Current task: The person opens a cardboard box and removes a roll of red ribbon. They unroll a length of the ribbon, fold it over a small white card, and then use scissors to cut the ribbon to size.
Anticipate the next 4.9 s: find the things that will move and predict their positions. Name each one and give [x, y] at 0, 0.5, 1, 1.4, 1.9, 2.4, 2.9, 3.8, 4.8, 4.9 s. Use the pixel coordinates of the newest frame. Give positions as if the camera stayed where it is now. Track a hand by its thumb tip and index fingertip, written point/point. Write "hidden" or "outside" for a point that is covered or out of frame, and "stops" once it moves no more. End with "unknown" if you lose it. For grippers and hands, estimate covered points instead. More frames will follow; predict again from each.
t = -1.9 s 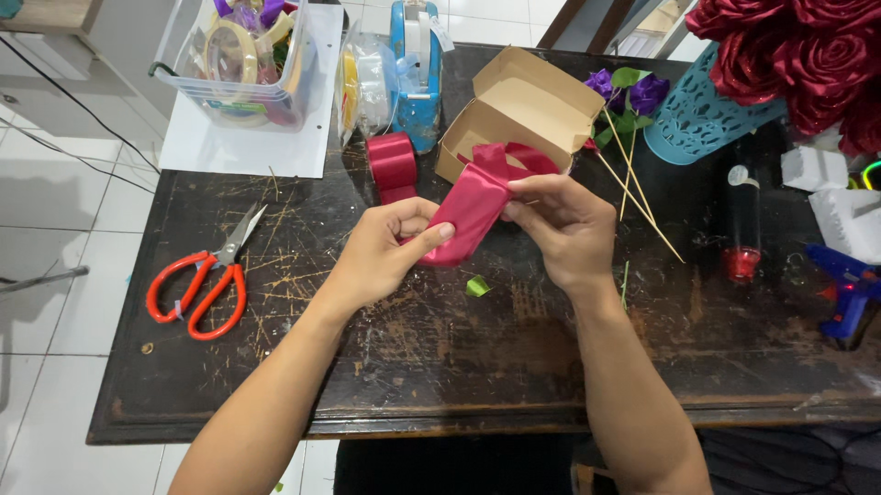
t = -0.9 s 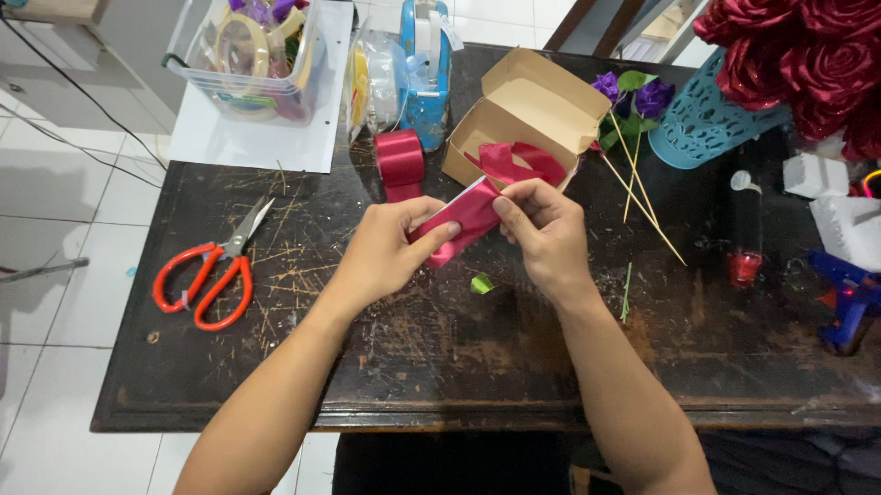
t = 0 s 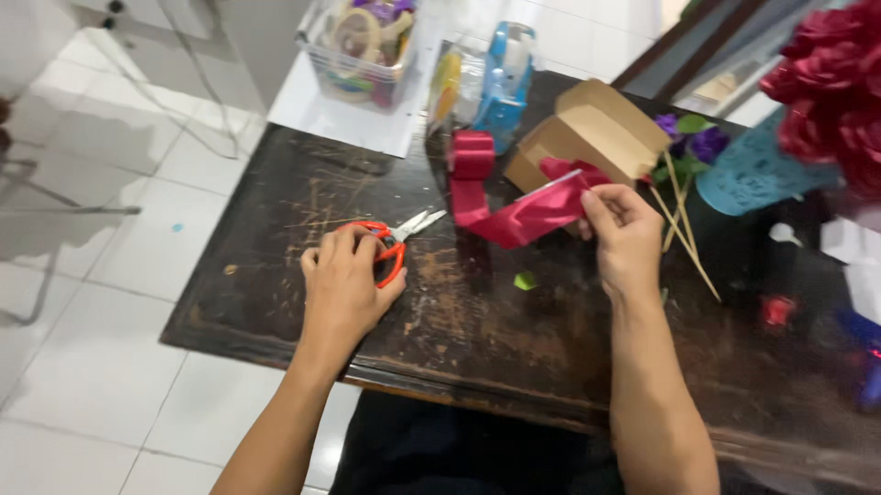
red-handled scissors: [384, 242] [380, 270] [495, 267] [497, 270] [488, 270] [502, 289] [583, 250] [518, 258] [522, 260] [535, 256]
red ribbon folded over a white card: [545, 208] [549, 209] [534, 213] [513, 218] [429, 147] [464, 181] [434, 155] [458, 178] [478, 198] [485, 206]
small light-blue scrap: [356, 243] [382, 269] [498, 269] [497, 265] [494, 266] [492, 267] [494, 255] stops
small green leaf scrap: [524, 281] [524, 281] [572, 280] [570, 272] [567, 262] stops
left hand: [400, 278]/[380, 257] [393, 308]/[374, 289] [502, 313]/[491, 263] [524, 241]/[523, 238] [445, 143]/[445, 144] [472, 174]/[474, 173] [443, 149]/[451, 147] [462, 174]/[475, 175] [485, 197]/[498, 190] [490, 209]/[503, 203]
right hand: [586, 194]/[587, 194] [592, 196]/[591, 201] [577, 198]/[576, 200] [542, 212]/[541, 208] [483, 294]/[469, 276] [485, 311]/[528, 311] [562, 267]/[570, 252] [536, 258]/[479, 298] [534, 253]/[484, 296] [560, 247]/[496, 297]

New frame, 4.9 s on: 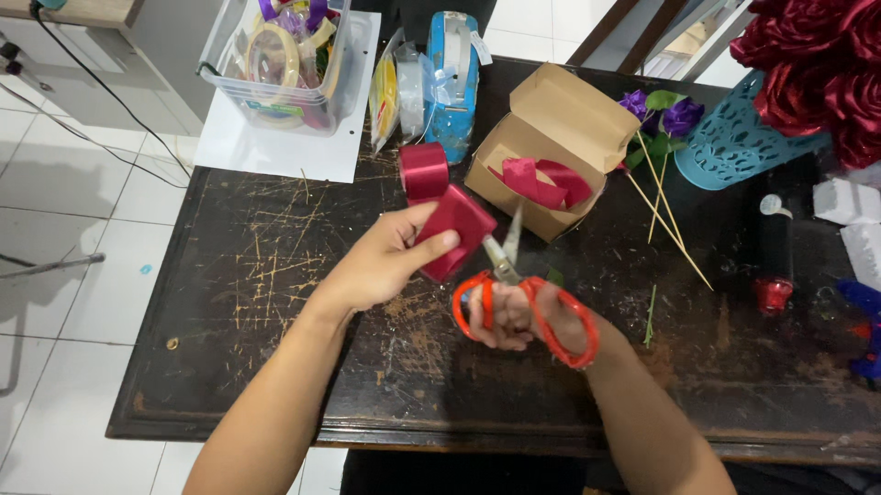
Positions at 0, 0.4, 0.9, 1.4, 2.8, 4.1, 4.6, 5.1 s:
red-handled scissors: [513, 290] [517, 297] [514, 301] [507, 301] [509, 293] [518, 269] [528, 303] [528, 303]
red ribbon folded over a white card: [453, 232] [444, 240] [443, 247] [451, 256] [446, 261] [540, 343] [528, 282] [506, 260]
left hand: [458, 237]/[474, 224] [453, 246]/[457, 251] [448, 254]/[459, 253] [458, 265]/[465, 267] [453, 272]/[456, 276] [533, 329]/[544, 326] [514, 305]/[539, 290] [525, 283]/[515, 227]
right hand: [542, 273]/[479, 330] [554, 289]/[523, 344] [542, 295]/[509, 360] [522, 300]/[525, 367] [525, 285]/[510, 340] [512, 267]/[501, 287] [533, 252]/[522, 256] [532, 237]/[528, 232]

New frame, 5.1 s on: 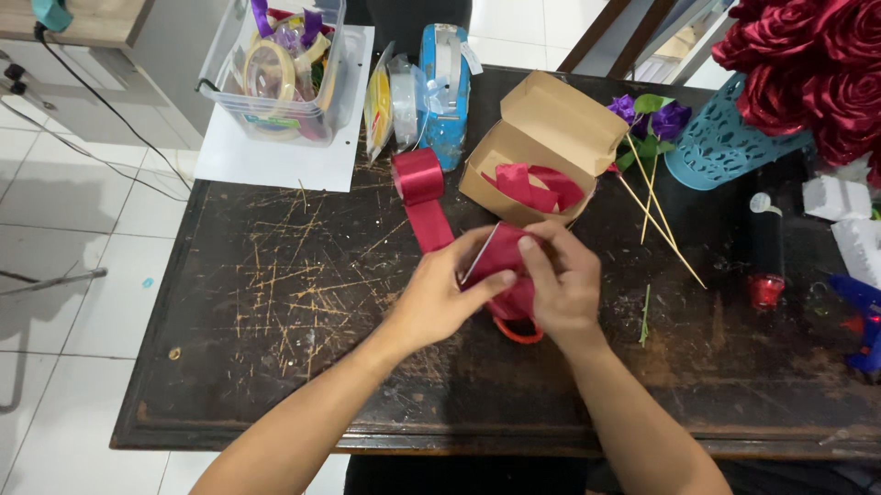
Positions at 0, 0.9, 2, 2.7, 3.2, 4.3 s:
red-handled scissors: [515, 305] [515, 305] [506, 287] [525, 274] [486, 287] [473, 293]
red ribbon folded over a white card: [498, 263] [419, 173] [421, 171] [373, 150] [436, 181] [435, 183]
left hand: [517, 284]/[506, 230] [409, 190]/[406, 172] [414, 189]/[411, 175] [368, 168]/[371, 157] [421, 203]/[428, 191] [423, 202]/[432, 186]
right hand: [524, 240]/[519, 235] [514, 271]/[511, 267] [495, 306]/[511, 295] [512, 295]/[530, 267] [511, 289]/[463, 319] [510, 297]/[463, 337]

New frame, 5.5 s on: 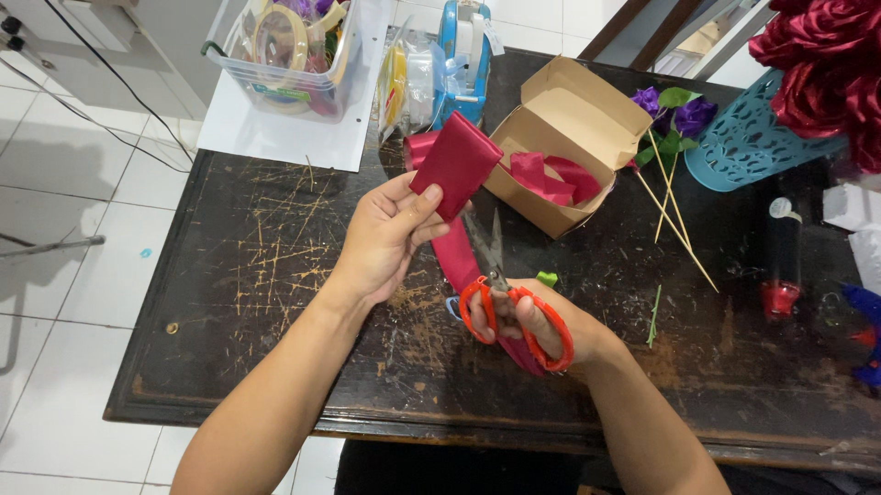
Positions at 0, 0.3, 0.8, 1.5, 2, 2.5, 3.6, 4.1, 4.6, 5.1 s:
red-handled scissors: [504, 296] [503, 294] [502, 294] [513, 293] [503, 301] [500, 298] [501, 300] [503, 300] [505, 297] [560, 278]
red ribbon folded over a white card: [454, 166] [455, 165] [457, 167] [472, 181] [451, 161] [455, 165] [452, 163] [455, 165] [466, 175] [501, 219]
left hand: [440, 188]/[449, 173] [437, 189]/[446, 175] [439, 191]/[448, 176] [453, 203]/[463, 186] [438, 185]/[451, 174] [441, 189]/[454, 176] [437, 189]/[450, 175] [441, 190]/[454, 178] [452, 197]/[463, 182] [482, 233]/[489, 218]
right hand: [524, 296]/[474, 336] [522, 294]/[474, 334] [518, 295]/[473, 335] [558, 293]/[474, 334] [530, 306]/[469, 341] [520, 302]/[468, 335] [496, 320]/[477, 315] [501, 311]/[478, 315] [522, 297]/[464, 327] [642, 274]/[514, 324]

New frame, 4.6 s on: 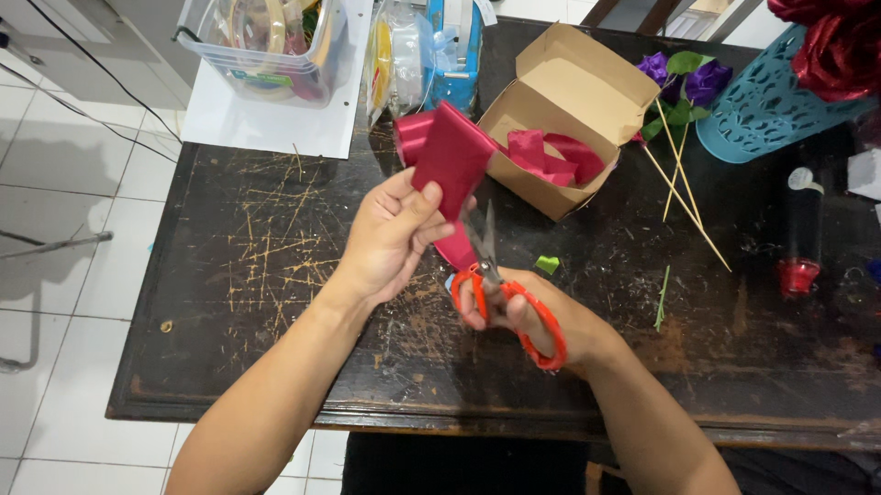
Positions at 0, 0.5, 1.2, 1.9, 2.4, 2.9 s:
red-handled scissors: [497, 289] [556, 266] [556, 266] [560, 263] [557, 261] [536, 247]
red ribbon folded over a white card: [453, 159] [493, 204] [482, 205] [498, 218] [485, 219] [435, 163]
left hand: [439, 183]/[451, 166] [473, 221]/[481, 204] [454, 223]/[461, 201] [472, 237]/[480, 218] [459, 237]/[468, 217] [415, 185]/[418, 166]
right hand: [512, 290]/[457, 320] [644, 259]/[510, 315] [630, 262]/[534, 323] [607, 243]/[543, 294] [616, 232]/[549, 306] [525, 267]/[554, 261]

